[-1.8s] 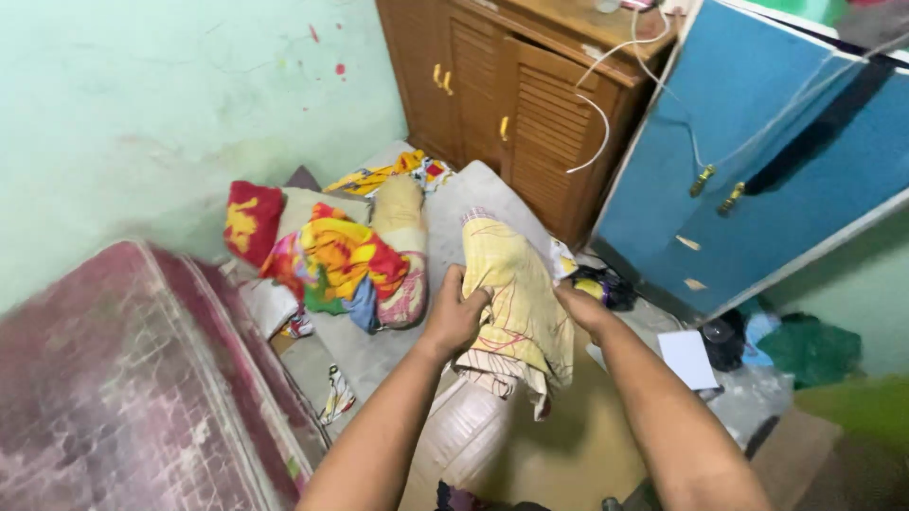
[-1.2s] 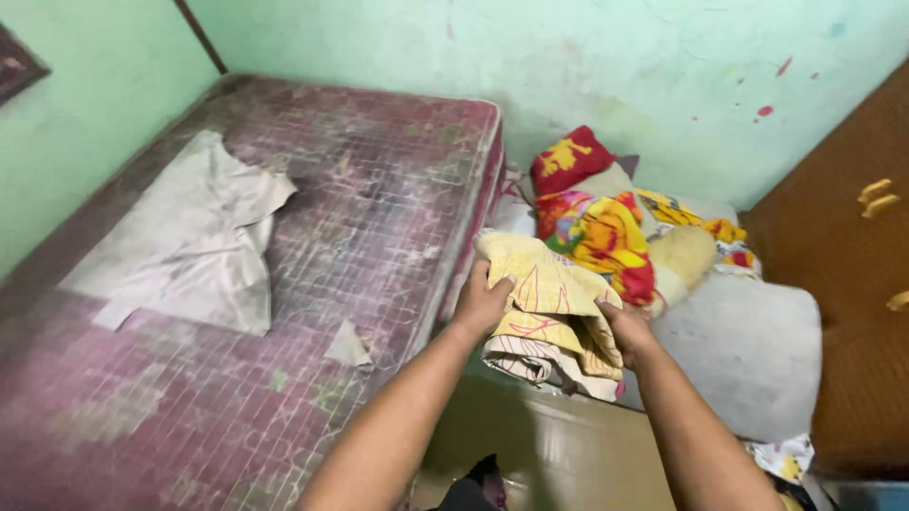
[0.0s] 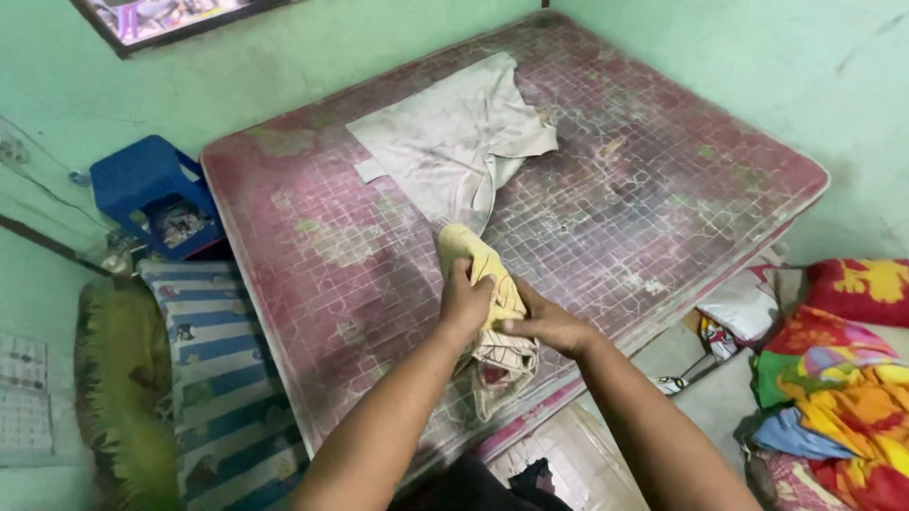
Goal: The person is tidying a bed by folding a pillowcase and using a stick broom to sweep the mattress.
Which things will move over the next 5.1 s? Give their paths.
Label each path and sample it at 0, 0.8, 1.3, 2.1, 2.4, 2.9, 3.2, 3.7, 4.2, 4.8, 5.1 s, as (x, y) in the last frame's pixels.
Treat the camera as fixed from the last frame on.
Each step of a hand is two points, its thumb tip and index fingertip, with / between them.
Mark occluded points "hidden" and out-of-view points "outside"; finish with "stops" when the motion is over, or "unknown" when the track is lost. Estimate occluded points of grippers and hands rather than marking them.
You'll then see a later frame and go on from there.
yellow patterned pillowcase: (490, 315) (549, 295) (521, 279) (443, 317) (433, 313) stops
left hand: (491, 275)/(479, 264) (504, 269)/(503, 260) (443, 266)/(447, 246) (405, 348)/(386, 331) (357, 358)/(335, 345) (209, 445)/(166, 433) outside outside unknown
right hand: (504, 316)/(495, 284) (580, 239)/(556, 239) (546, 248)/(539, 249) (477, 313)/(471, 286) (428, 310)/(419, 282) (278, 355)/(262, 324) (117, 424)/(88, 386) outside unknown

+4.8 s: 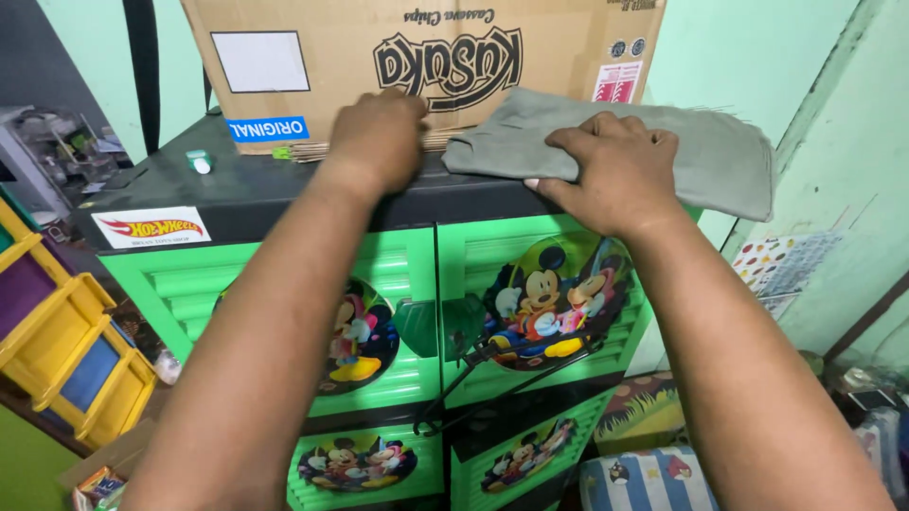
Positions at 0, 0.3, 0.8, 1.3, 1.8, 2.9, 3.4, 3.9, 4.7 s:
stick broom: (412, 142) (420, 139) (399, 116) (324, 89) (351, 136) (691, 273) outside outside outside
folded gray cloth: (618, 149) (611, 147) (611, 144) (607, 135) (632, 122) (632, 122) hidden hidden hidden
left hand: (414, 138)/(419, 120) (376, 150)/(378, 137) (353, 127)/(363, 106) (220, 106)/(242, 90) (197, 199)/(200, 176) outside/(638, 468) outside outside outside
right hand: (535, 190)/(555, 140) (541, 184)/(551, 141) (547, 164)/(556, 137) (524, 165)/(562, 131) (512, 200)/(534, 131) outside/(605, 452) outside outside outside

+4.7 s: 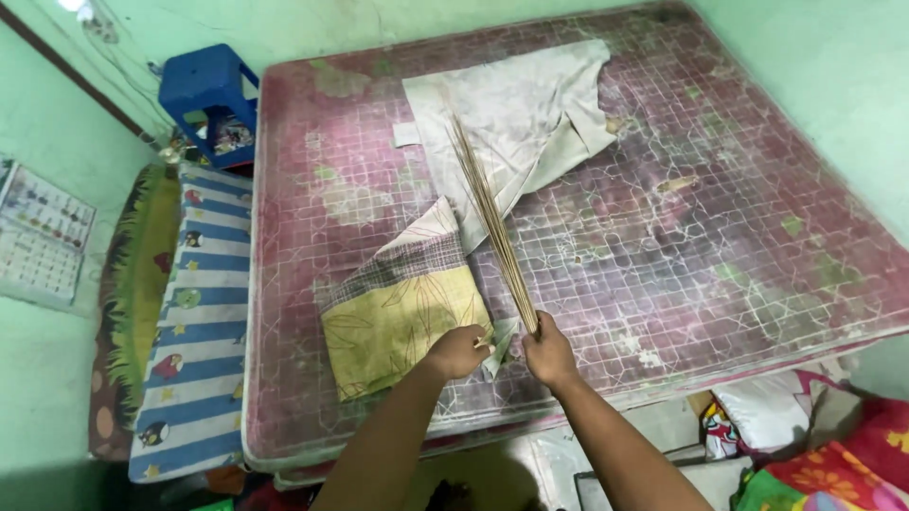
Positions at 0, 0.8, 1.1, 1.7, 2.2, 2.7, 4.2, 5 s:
stick broom: (493, 227) (652, 259) (815, 275) (754, 237) (865, 352) (692, 224) (792, 168) (693, 158)
stained white cloth: (508, 125) (508, 125) (508, 125) (508, 125) (508, 125) (508, 125) (508, 125) (529, 126)
left hand: (491, 350)/(483, 334) (561, 313)/(549, 275) (559, 321)/(546, 280) (563, 315)/(550, 276) (552, 323)/(544, 284) (606, 263)/(599, 231) (586, 249)/(582, 237) (622, 181)/(621, 177)
right hand: (528, 336)/(534, 313) (692, 339)/(691, 334) (741, 331)/(749, 329) (706, 289)/(709, 292) (764, 368)/(766, 370) (725, 277)/(730, 270) (730, 209)/(727, 220) (666, 211)/(667, 221)

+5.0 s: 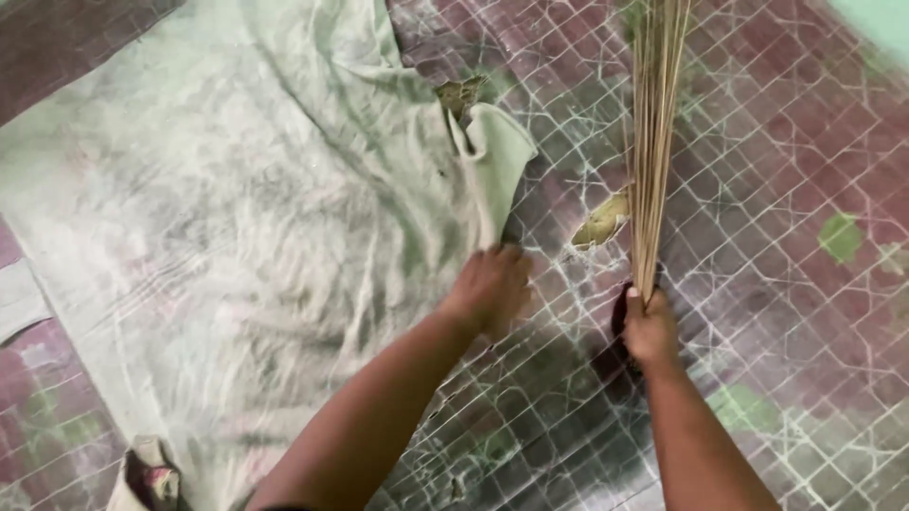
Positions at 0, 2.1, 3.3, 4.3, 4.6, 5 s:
stick broom: (656, 135) (512, 104) (273, 117) outside outside (661, 13)
stained white cloth: (263, 234) (290, 215) (290, 215) (290, 215) (290, 215) (284, 180)
left hand: (524, 290)/(519, 272) (476, 351)/(469, 303) (392, 218)/(371, 176) (407, 232)/(387, 190) (397, 205)/(374, 164) (528, 178)/(515, 136)
right hand: (632, 286)/(638, 295) (555, 253)/(553, 241) (460, 137)/(468, 129) (539, 1)/(557, 3) (658, 71)/(679, 76) (669, 156)/(690, 153)

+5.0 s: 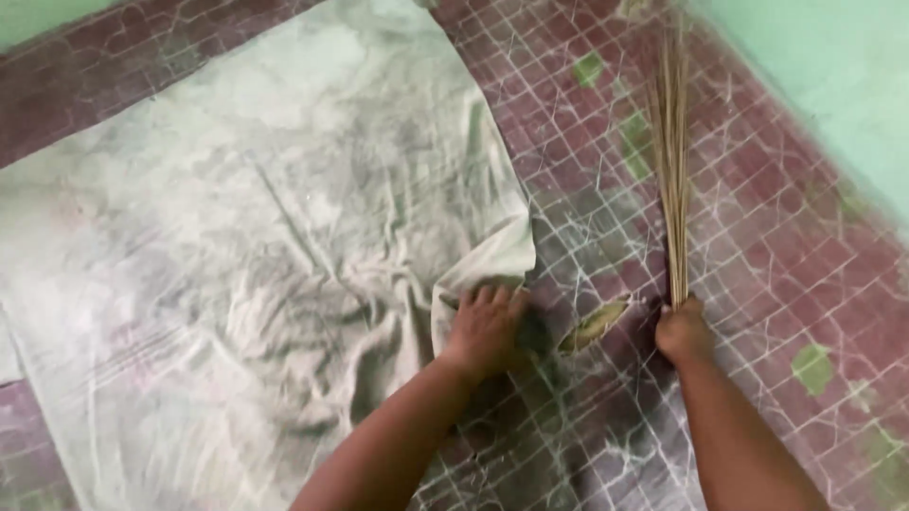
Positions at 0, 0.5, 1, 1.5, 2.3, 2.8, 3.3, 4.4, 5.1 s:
stick broom: (673, 170) (650, 157) (652, 146) (98, 423) (377, 151) (412, 133) (146, 135) (243, 171) outside
stained white cloth: (270, 263) (265, 273) (391, 222) stops
left hand: (518, 339)/(511, 291) (587, 365)/(597, 341) (489, 391)/(479, 340) (479, 389)/(470, 345) (443, 358)/(457, 345) (430, 284)/(403, 240) (225, 238)/(227, 235) (351, 254)/(349, 256) (64, 319)/(76, 323)
right hand: (666, 311)/(688, 310) (644, 305)/(665, 304) (588, 204)/(595, 203) (340, 362)/(343, 351) (435, 293)/(452, 279) (467, 275)/(484, 234) (482, 265)/(499, 227) (409, 254)/(423, 213) (431, 257)/(446, 224)

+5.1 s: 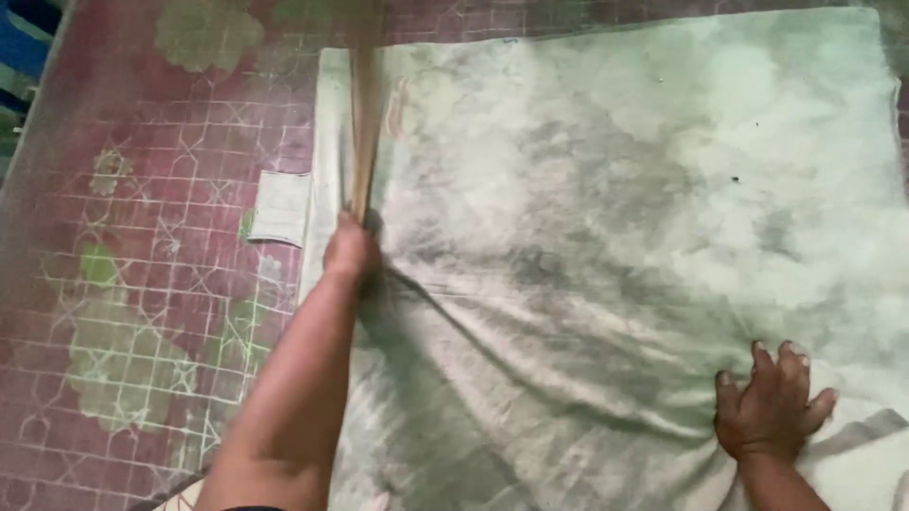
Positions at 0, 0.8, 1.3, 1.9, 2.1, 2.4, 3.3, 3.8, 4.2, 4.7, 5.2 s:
stick broom: (365, 106) (316, 93) (252, 97) (186, 211) (94, 249) (314, 270) (164, 245) (394, 221) (479, 280) (622, 372) outside
left hand: (358, 228)/(356, 232) (265, 183)/(273, 180) (213, 206)/(205, 198) (188, 326)/(175, 323) (138, 370)/(126, 363) (186, 405)/(190, 386) (221, 367)/(228, 359) (349, 417)/(327, 365) (363, 415)/(339, 367) (403, 444)/(377, 395) outside
right hand: (723, 383)/(759, 359) (542, 269)/(587, 241) (546, 270)/(591, 247) (553, 273)/(595, 252) (574, 277)/(611, 256) (471, 333)/(508, 295) (240, 415)/(240, 361) (442, 361)/(458, 360) (526, 442)/(548, 451) outside outside

